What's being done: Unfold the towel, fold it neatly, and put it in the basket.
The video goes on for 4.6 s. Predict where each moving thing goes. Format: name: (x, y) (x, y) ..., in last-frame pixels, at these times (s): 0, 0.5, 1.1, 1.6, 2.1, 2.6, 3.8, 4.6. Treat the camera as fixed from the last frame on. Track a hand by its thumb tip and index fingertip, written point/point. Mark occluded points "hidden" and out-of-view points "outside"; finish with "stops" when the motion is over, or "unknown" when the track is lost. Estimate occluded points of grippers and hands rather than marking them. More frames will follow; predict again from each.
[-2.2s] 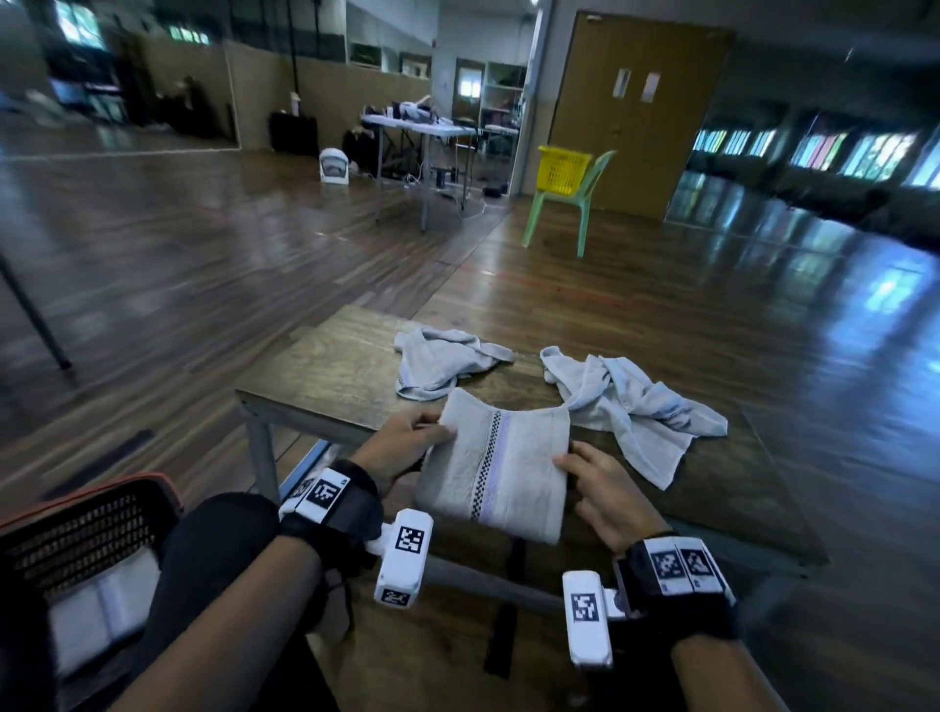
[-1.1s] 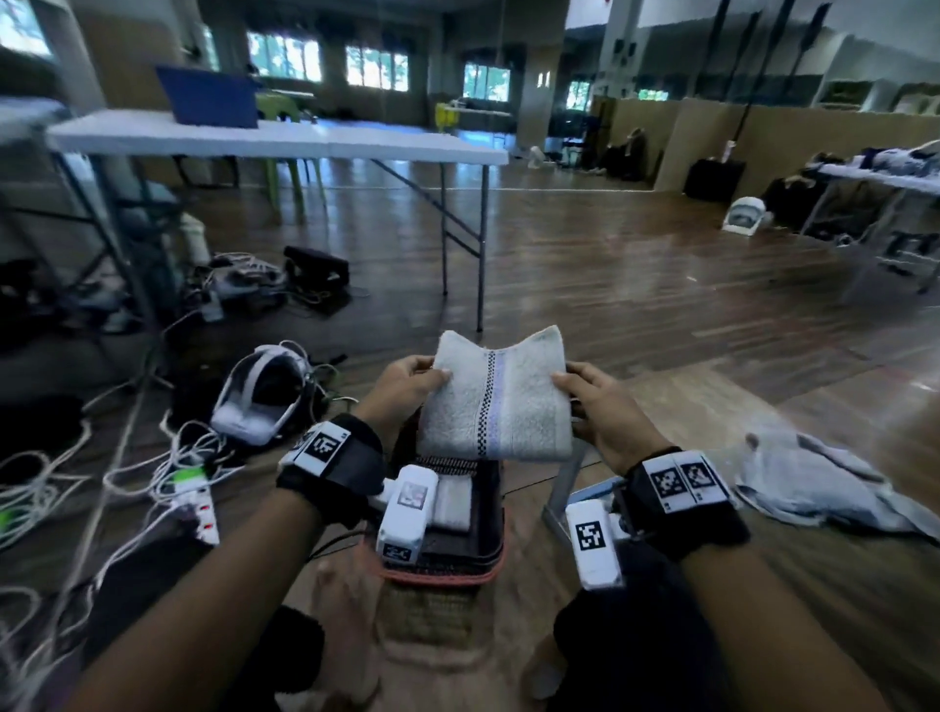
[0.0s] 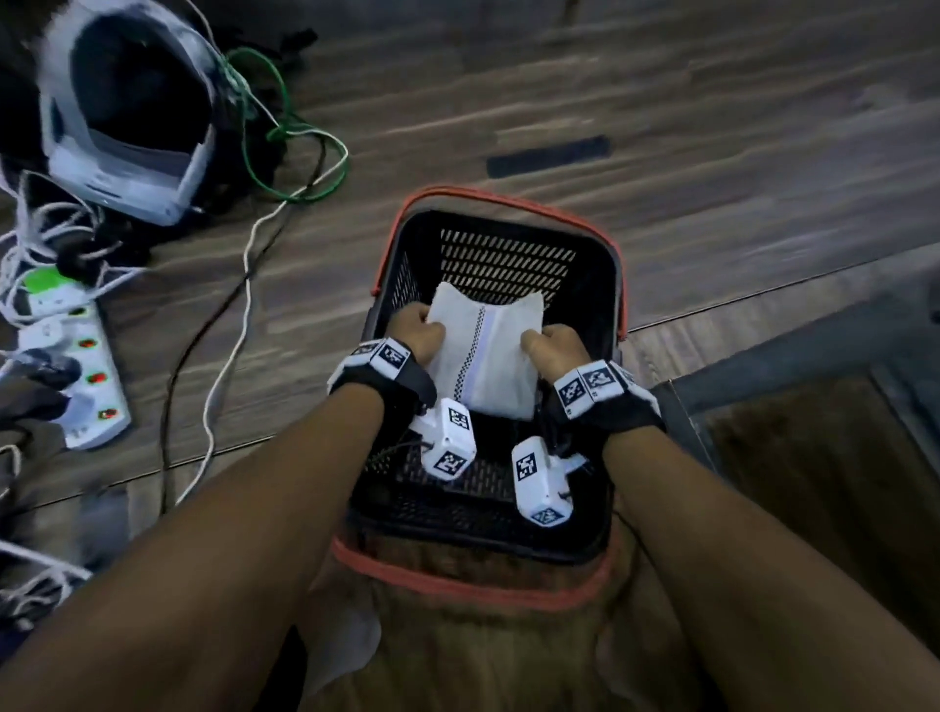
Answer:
folded white towel with checkered stripe: (483, 349) (492, 340) (491, 343) (487, 345) (488, 339) (503, 378) (503, 378) hidden
left hand: (438, 330)/(442, 323) (445, 322)/(445, 312) (455, 318)/(431, 296) (469, 332)/(454, 298) (469, 342)/(456, 317) (494, 302)/(455, 295) unknown
right hand: (526, 338)/(525, 353) (531, 331)/(533, 339) (528, 330)/(546, 331) (502, 341)/(524, 311) (498, 359)/(518, 327) (619, 328)/(678, 358) unknown

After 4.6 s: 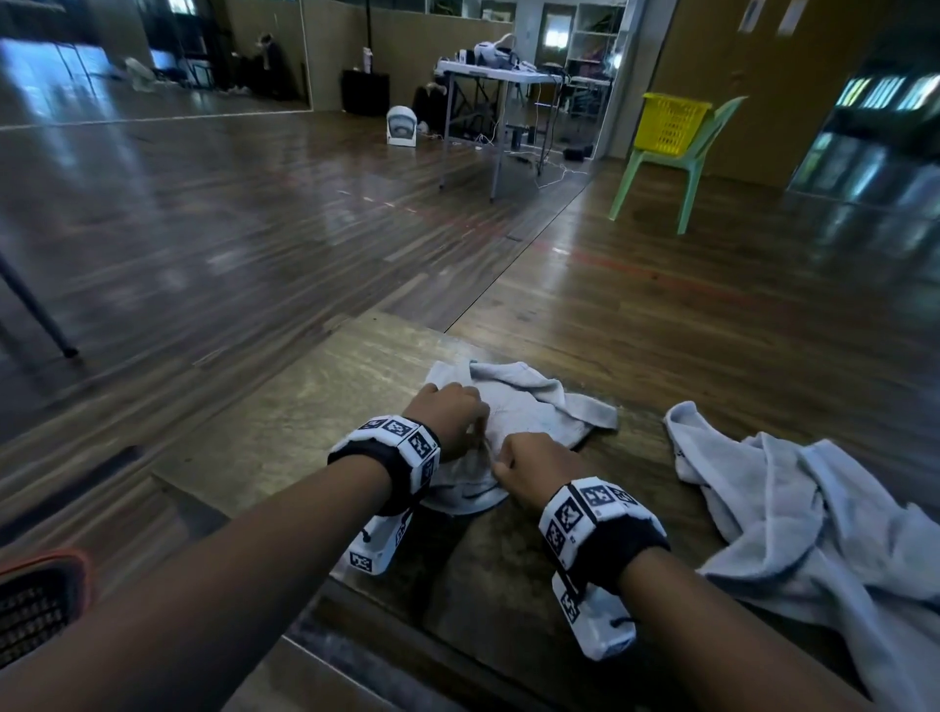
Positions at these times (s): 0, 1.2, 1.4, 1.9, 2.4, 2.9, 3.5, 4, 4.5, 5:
white towel with checkered stripe: (507, 418) (680, 523) (651, 547) (817, 516) hidden hidden (839, 586) outside (710, 401) (576, 665)
left hand: (479, 434)/(482, 427) (594, 363)/(511, 342) (432, 330)/(398, 340) unknown
right hand: (500, 458)/(519, 469) outside unknown

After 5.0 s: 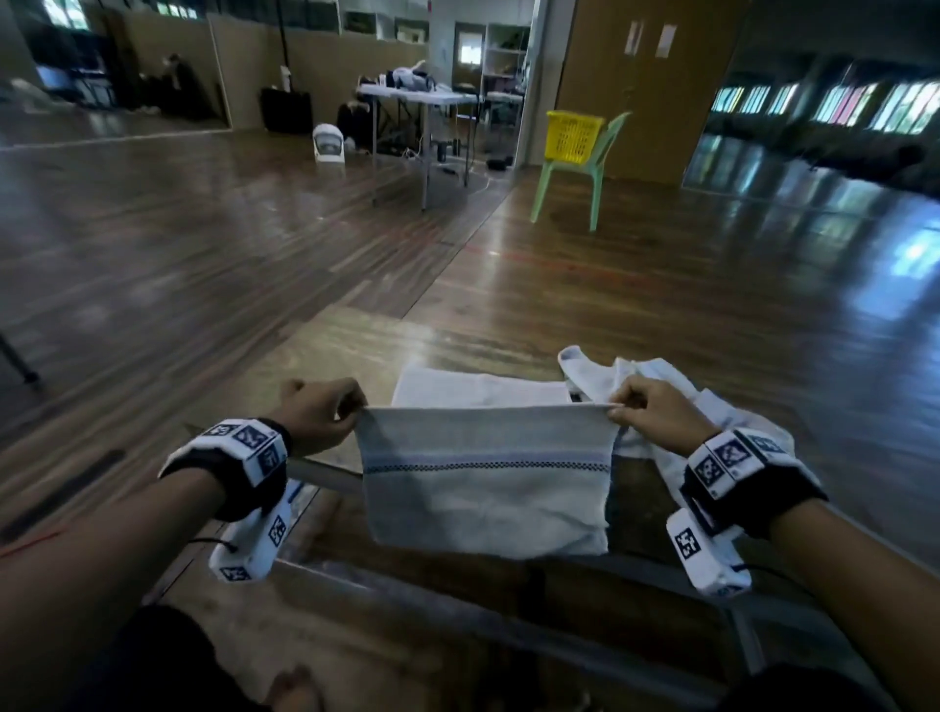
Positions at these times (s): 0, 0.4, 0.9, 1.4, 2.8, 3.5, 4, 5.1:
white towel with checkered stripe: (486, 462) (484, 462) (485, 480) (487, 483) (487, 491) stops
left hand: (359, 415)/(361, 414) (381, 473)/(380, 467) (374, 485)/(371, 479) (383, 468)/(382, 464) (388, 410)/(389, 409) (400, 406)/(401, 404) (410, 427)/(403, 417) (412, 410)/(406, 405)
right hand: (612, 416)/(617, 415) (584, 492)/(589, 493) (589, 496)/(593, 497) (581, 477)/(579, 479) (564, 433)/(565, 432) stops

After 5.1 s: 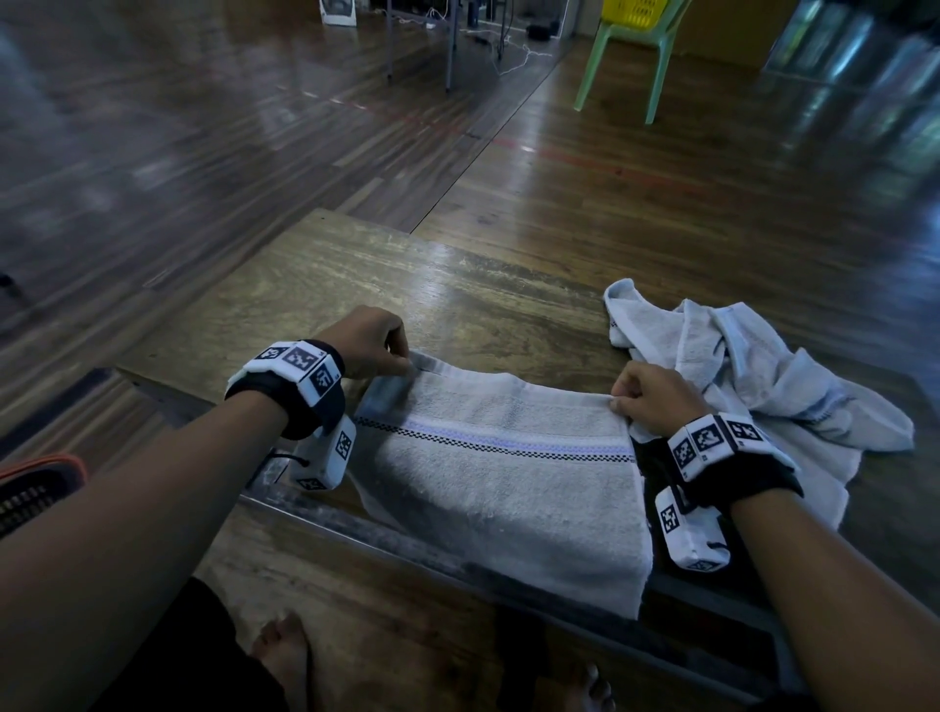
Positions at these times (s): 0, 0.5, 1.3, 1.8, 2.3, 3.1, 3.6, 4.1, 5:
white towel with checkered stripe: (504, 477) (500, 477) (497, 469) (501, 487) (518, 604) (491, 645) (466, 609) (545, 192) (492, 466)
left hand: (407, 363)/(399, 356) (385, 357)/(383, 352) (379, 344)/(377, 340) (335, 345)/(348, 329) (237, 437)/(276, 426) (148, 505)/(221, 427) (226, 368)/(237, 361) (181, 27)/(171, 28) (347, 435)/(347, 431)
right hand: (610, 401)/(617, 398) (624, 415)/(623, 410) (618, 407)/(621, 399) (692, 418)/(671, 409) (832, 498)/(827, 533) (854, 569)/(845, 567) (795, 516)/(806, 522) (939, 170)/outside (624, 471)/(618, 468)

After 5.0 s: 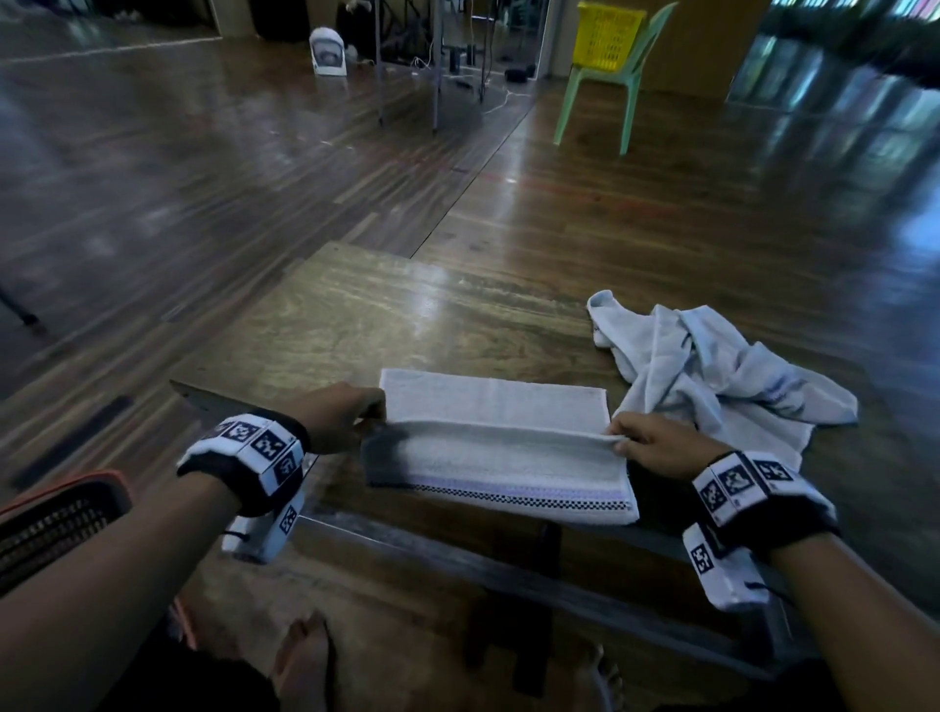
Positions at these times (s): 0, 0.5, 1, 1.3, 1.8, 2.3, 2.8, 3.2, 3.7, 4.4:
white towel with checkered stripe: (499, 446) (504, 455) (496, 444) (495, 446) (496, 448) (499, 458) (496, 472) (491, 463) (498, 394) (509, 420)
left hand: (375, 426)/(374, 423) (373, 398)/(370, 395) (384, 381)/(384, 378) (385, 387)/(385, 384) (388, 389)/(387, 379) (375, 407)/(381, 393) (361, 414)/(367, 400) (361, 394)/(365, 385) (356, 330)/(361, 323) (382, 447)/(384, 430)
right hand: (611, 446)/(606, 444) (624, 427)/(627, 431) (600, 404)/(599, 402) (596, 416)/(596, 410) (600, 404)/(582, 408) (612, 425)/(604, 422) (627, 468)/(625, 449) (618, 468)/(616, 460) (641, 360)/(642, 350) (633, 475)/(627, 467)

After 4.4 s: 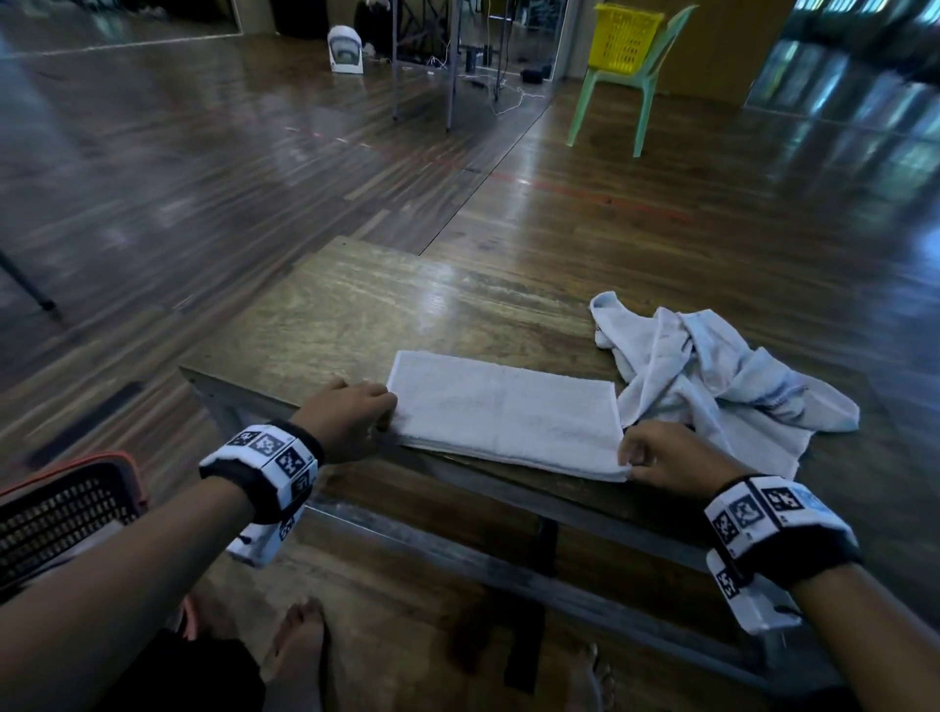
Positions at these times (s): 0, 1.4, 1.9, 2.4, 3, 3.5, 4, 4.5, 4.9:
white towel with checkered stripe: (504, 414) (495, 406) (495, 406) (495, 406) (459, 412) (483, 408) (463, 397) (491, 403) (502, 406)
left hand: (381, 437)/(383, 421) (464, 410)/(460, 395) (467, 409)/(463, 374) (420, 417)/(412, 384) (379, 415)/(353, 420) (385, 404)/(355, 416) (414, 359)/(402, 340) (486, 435)/(488, 412) (522, 456)/(531, 434)
right hand: (626, 474)/(620, 465) (555, 443)/(553, 422) (529, 435)/(552, 402) (558, 423)/(571, 424) (434, 360)/(441, 351) (411, 347)/(407, 346) (486, 316)/(475, 307) (523, 345)/(521, 355) (560, 379)/(561, 375)

